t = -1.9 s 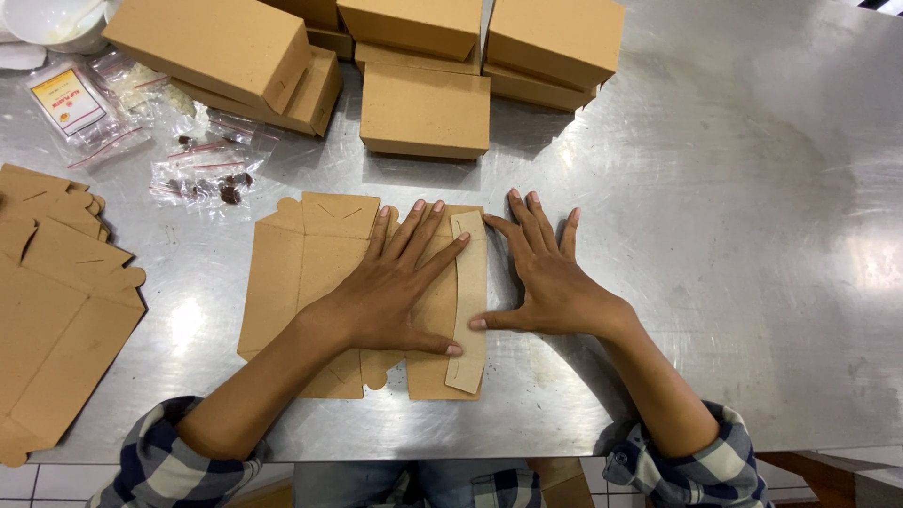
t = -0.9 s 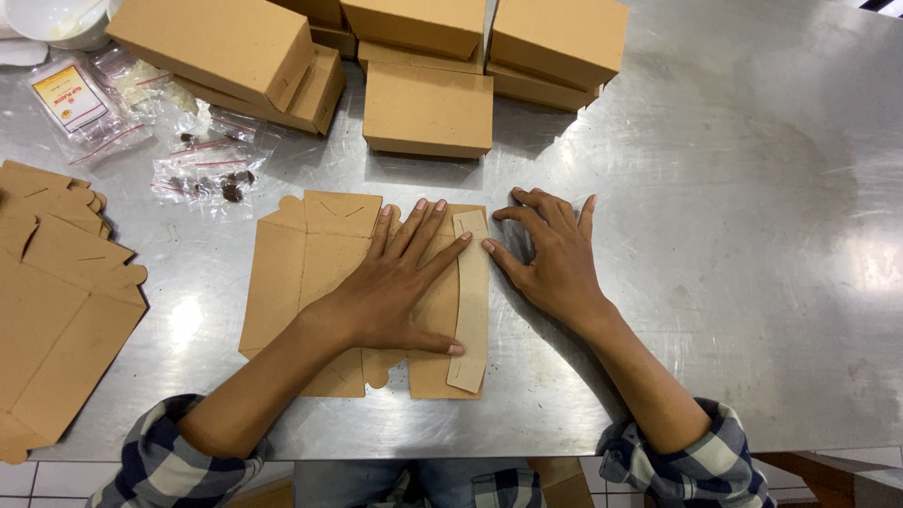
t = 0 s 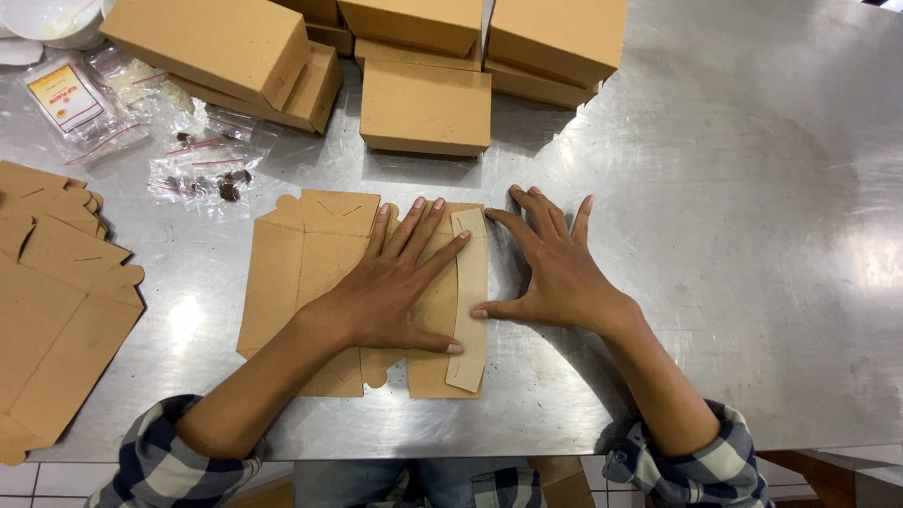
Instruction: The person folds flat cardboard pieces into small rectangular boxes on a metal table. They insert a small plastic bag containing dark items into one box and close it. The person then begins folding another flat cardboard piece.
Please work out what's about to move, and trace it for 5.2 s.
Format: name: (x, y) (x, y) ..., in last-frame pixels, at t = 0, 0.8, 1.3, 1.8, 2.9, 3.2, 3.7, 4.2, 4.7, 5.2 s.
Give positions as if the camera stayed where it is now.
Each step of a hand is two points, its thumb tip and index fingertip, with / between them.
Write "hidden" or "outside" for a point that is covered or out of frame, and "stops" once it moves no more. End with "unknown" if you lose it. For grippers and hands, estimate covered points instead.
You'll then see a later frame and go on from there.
flat die-cut cardboard box blank: (364, 294) (365, 294) (366, 294) (368, 296) (401, 262) (414, 225) (409, 222) (386, 250) (385, 281) (397, 263)
left hand: (460, 359)/(466, 239) (462, 358)/(461, 223) (463, 358)/(458, 222) (474, 317)/(463, 229) (248, 230)/(372, 247) (196, 220)/(296, 202) (329, 279)/(363, 226) (308, 262)/(309, 257) (307, 266)/(263, 262) (322, 232)/(326, 227)
right hand: (473, 319)/(487, 217) (468, 338)/(462, 229) (462, 336)/(469, 266) (494, 321)/(488, 289) (554, 232)/(558, 238) (548, 222)/(556, 241) (524, 223)/(548, 248) (502, 255)/(501, 258) (505, 251)/(513, 209) (510, 246)/(509, 217)

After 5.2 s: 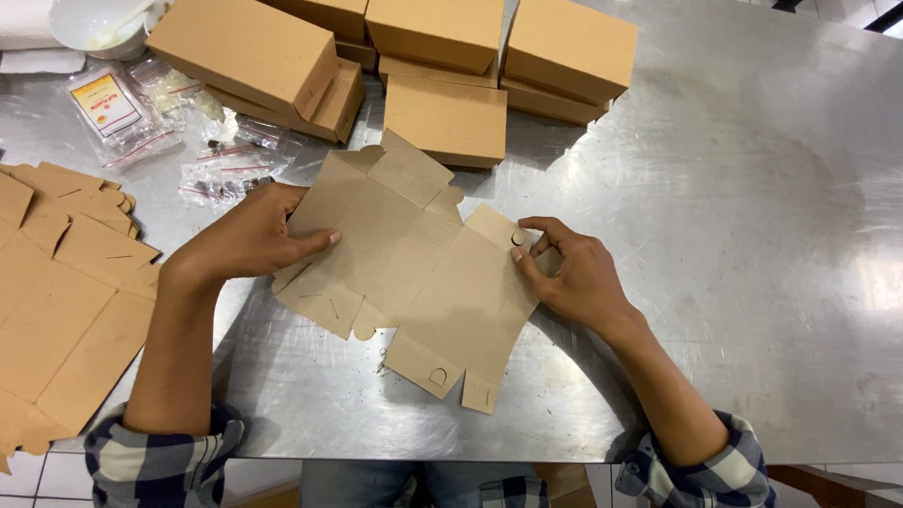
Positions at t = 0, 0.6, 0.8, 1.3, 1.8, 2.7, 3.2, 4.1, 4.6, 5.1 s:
flat die-cut cardboard box blank: (412, 268) (399, 284) (384, 274) (388, 276) (386, 276) (385, 273) (386, 275) (442, 324) (436, 350) (474, 357)
left hand: (342, 236)/(345, 231) (394, 251)/(394, 183) (445, 319)/(457, 244) (463, 392)/(478, 263) (471, 399)/(493, 272) (489, 360)/(496, 279) (492, 363)/(501, 282) (525, 461)/(547, 375) (527, 465)/(547, 380) (531, 488)/(576, 410)
right hand: (521, 254)/(520, 227) (522, 257)/(517, 213) (523, 256)/(518, 209) (515, 260)/(507, 267) (521, 275)/(514, 262) (517, 268)/(523, 256) (512, 271)/(521, 207) (534, 289)/(531, 254) (569, 432)/(568, 388) (578, 432)/(583, 389)

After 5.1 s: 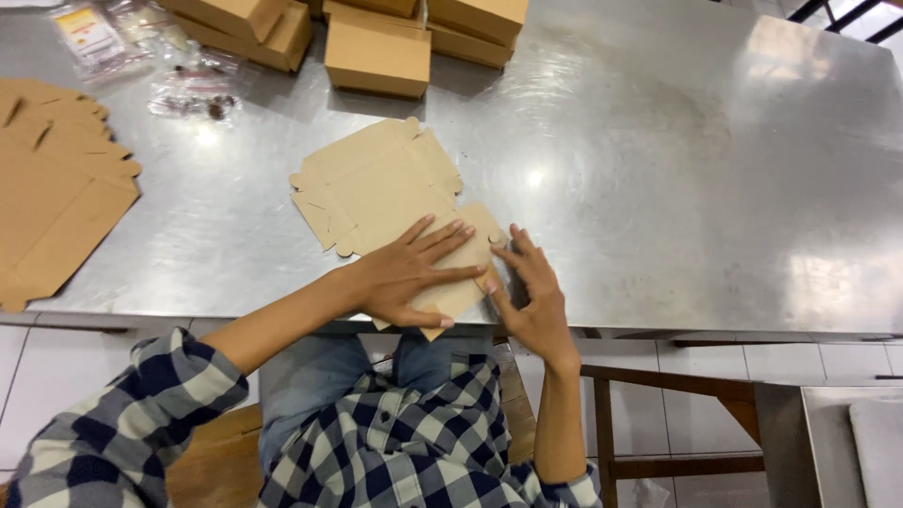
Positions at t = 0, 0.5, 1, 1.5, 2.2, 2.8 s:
flat die-cut cardboard box blank: (402, 226) (460, 223) (515, 186) (483, 156) (458, 141) (459, 143)
left hand: (450, 329)/(487, 272) (457, 330)/(517, 287) (524, 274)/(568, 214) (508, 238)/(535, 171) (492, 222)/(511, 155) (497, 220)/(505, 145)
right hand: (485, 280)/(489, 249) (492, 318)/(516, 274) (525, 285)/(541, 248) (512, 247)/(518, 210) (507, 211)/(497, 175) (490, 240)/(492, 159)

